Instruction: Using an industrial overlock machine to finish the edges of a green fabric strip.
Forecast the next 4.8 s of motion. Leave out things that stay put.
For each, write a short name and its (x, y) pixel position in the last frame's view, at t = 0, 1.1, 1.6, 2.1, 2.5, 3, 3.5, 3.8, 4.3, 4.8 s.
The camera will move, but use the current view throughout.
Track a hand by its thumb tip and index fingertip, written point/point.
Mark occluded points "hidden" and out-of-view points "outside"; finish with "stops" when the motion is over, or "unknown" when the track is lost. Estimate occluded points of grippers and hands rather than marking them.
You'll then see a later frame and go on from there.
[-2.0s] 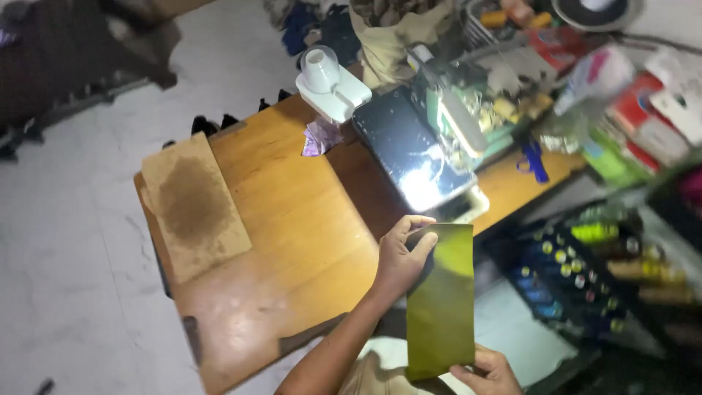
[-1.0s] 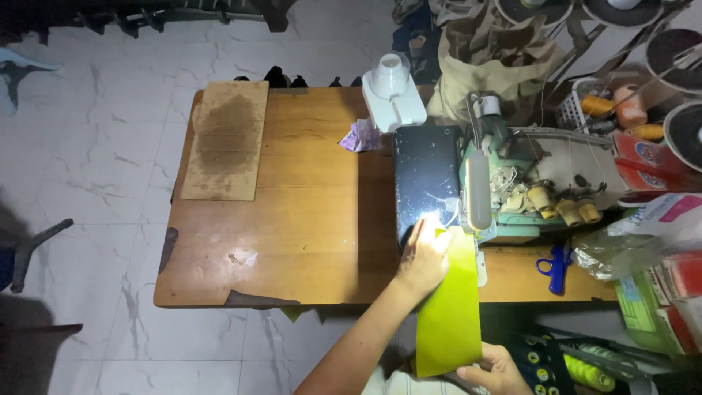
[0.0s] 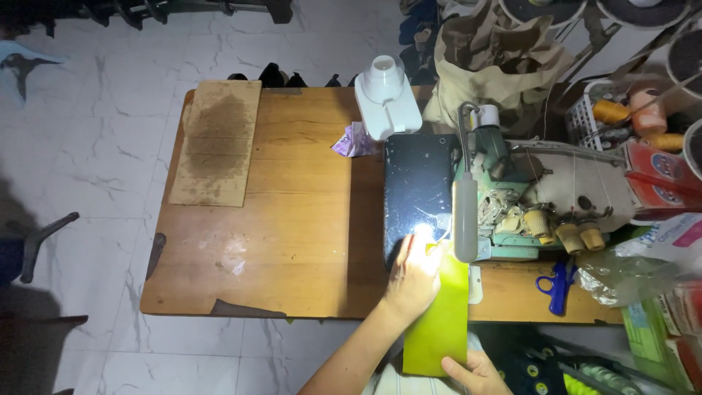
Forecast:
green fabric strip: (441, 309) (444, 300) (446, 283) (439, 270) (431, 251) (432, 234) (423, 218) (421, 217) (426, 208) (429, 210)
left hand: (434, 249)/(445, 241) (432, 271)/(449, 249) (453, 290)/(450, 258) (448, 248)/(450, 213) (457, 288)/(452, 278) (458, 285)/(451, 255) (458, 272)/(452, 248) (456, 284)/(456, 265) (450, 269)/(449, 242) (451, 284)/(451, 269)
right hand: (444, 358)/(428, 346) (443, 352)/(424, 347) (445, 343)/(426, 341) (440, 328)/(423, 324) (442, 332)/(433, 340) (443, 318)/(436, 330) (438, 308)/(429, 313) (437, 309)/(435, 324) (442, 300)/(429, 305) (452, 311)/(436, 315)

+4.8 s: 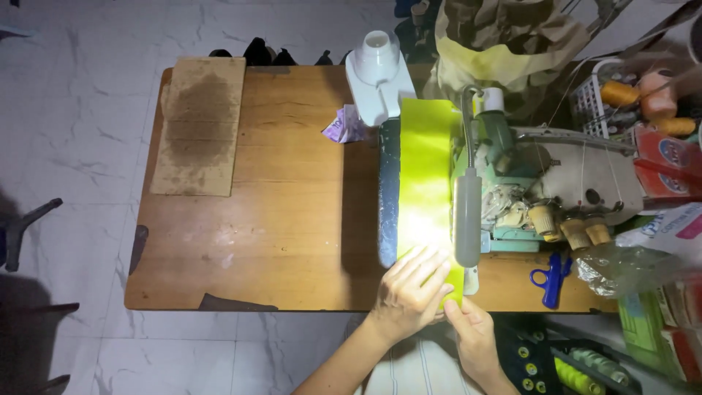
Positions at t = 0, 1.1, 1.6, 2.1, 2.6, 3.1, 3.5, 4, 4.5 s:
green fabric strip: (426, 200) (425, 162) (418, 139) (366, 213) (397, 232) (340, 263) (347, 252) (361, 258) (355, 265)
left hand: (448, 280)/(448, 263) (438, 237)/(448, 209) (448, 201)/(438, 174) (388, 217)/(411, 177) (386, 210)/(382, 214) (271, 254)/(259, 271) (245, 287)/(254, 276) (257, 287)/(262, 299) (254, 292)/(257, 313)
right hand: (448, 303)/(431, 307) (458, 288)/(443, 294) (457, 291)/(444, 293) (463, 300)/(450, 305) (450, 310)/(439, 316) (398, 271)/(402, 231) (376, 274)/(385, 232) (403, 274)/(395, 258) (399, 268)/(395, 259)

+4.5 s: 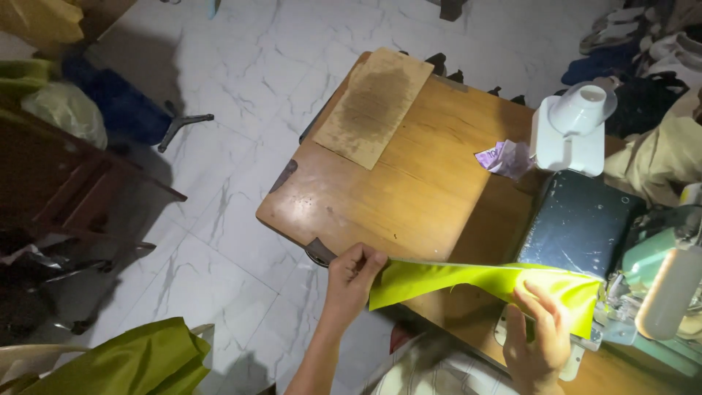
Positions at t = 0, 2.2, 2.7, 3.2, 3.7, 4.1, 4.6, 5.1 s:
green fabric strip: (480, 278) hidden (431, 249) (468, 250) (491, 251) (482, 254) stops
right hand: (516, 303)/(519, 293) (654, 359)/(671, 352) outside outside (573, 360)/(575, 353) (675, 349)/(680, 353) (669, 343)/(686, 346) (660, 332)/(671, 341)

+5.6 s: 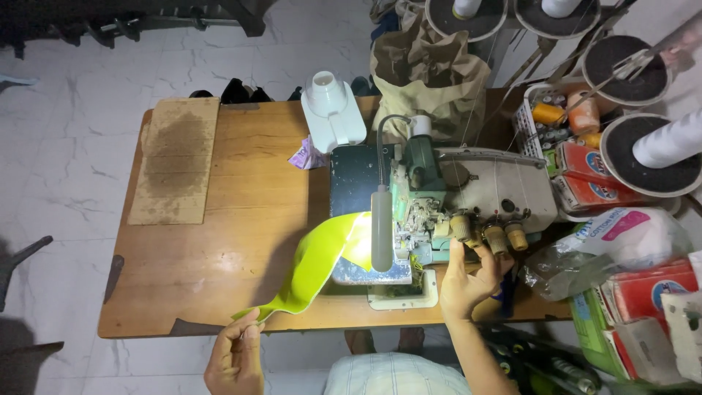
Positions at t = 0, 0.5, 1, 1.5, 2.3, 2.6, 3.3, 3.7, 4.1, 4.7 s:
left hand: (251, 326)/(253, 316) (256, 323)/(259, 315) (258, 324)/(263, 316) (258, 330)/(262, 323) (264, 332)/(268, 324) (263, 333)/(268, 326) (266, 329)/(272, 323) (268, 327)/(274, 322) (269, 327)/(275, 321) (272, 323)/(277, 317)
right hand: (462, 242)/(472, 246) (458, 241)/(461, 250) (459, 272)/(469, 268) (422, 246)/(441, 216) (416, 228)/(419, 236) (420, 242)/(418, 240) (426, 231)/(440, 216) (418, 240)/(437, 221) (416, 248)/(434, 223) (451, 228)/(476, 235)

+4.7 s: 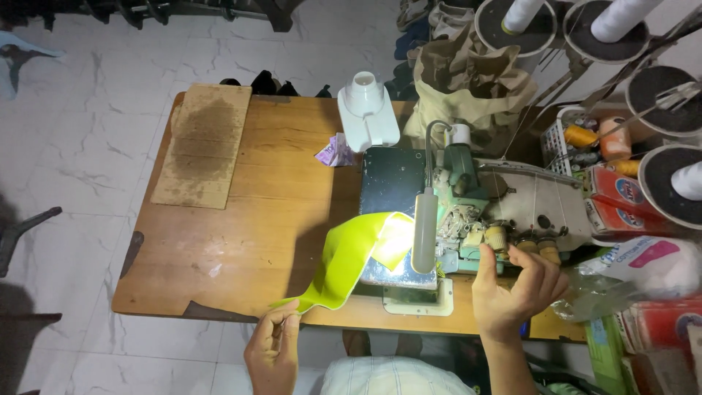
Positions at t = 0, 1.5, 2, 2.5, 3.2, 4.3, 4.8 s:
green fabric strip: (346, 258) (344, 278) (331, 285) (337, 279) stops
left hand: (292, 319)/(296, 313) (240, 332)/(249, 336) (230, 330)/(235, 332) (234, 324)/(240, 328) (239, 330)/(249, 334) stops
right hand: (484, 242)/(510, 252) (510, 228)/(529, 252) (505, 244)/(513, 247) (492, 240)/(515, 243) (495, 227)/(489, 237) (505, 219)/(501, 232) (497, 213)/(497, 230)

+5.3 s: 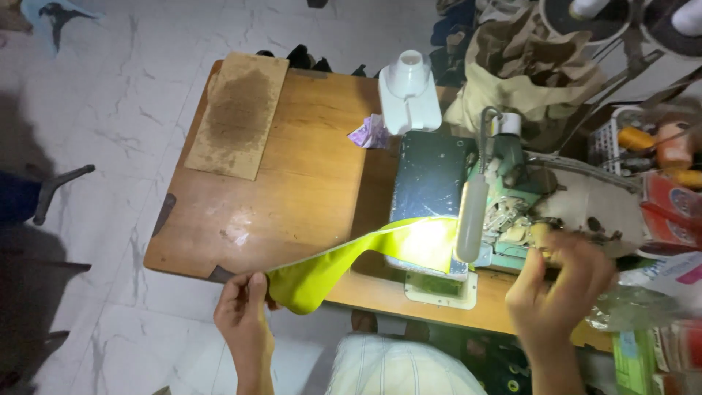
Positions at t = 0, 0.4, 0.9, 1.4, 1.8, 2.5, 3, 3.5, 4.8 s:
green fabric strip: (360, 248) (355, 254) (397, 211) (399, 213) (385, 221) (389, 247) (391, 250) (389, 249) (391, 223)
left hand: (256, 277)/(260, 280) (255, 250)/(254, 257) (422, 258)/(435, 251) (428, 257)/(436, 246) (427, 260)/(439, 237) (428, 282)/(452, 261) (428, 281)/(451, 259) (434, 275)/(448, 254) (441, 249)/(448, 229)
right hand: (542, 250)/(542, 245) (404, 302)/(389, 287) (422, 274)/(406, 270) (430, 270)/(409, 261) (427, 273)/(405, 260) (406, 299)/(406, 272) (416, 296)/(417, 270) (457, 304)/(461, 298) (453, 288)/(458, 271)

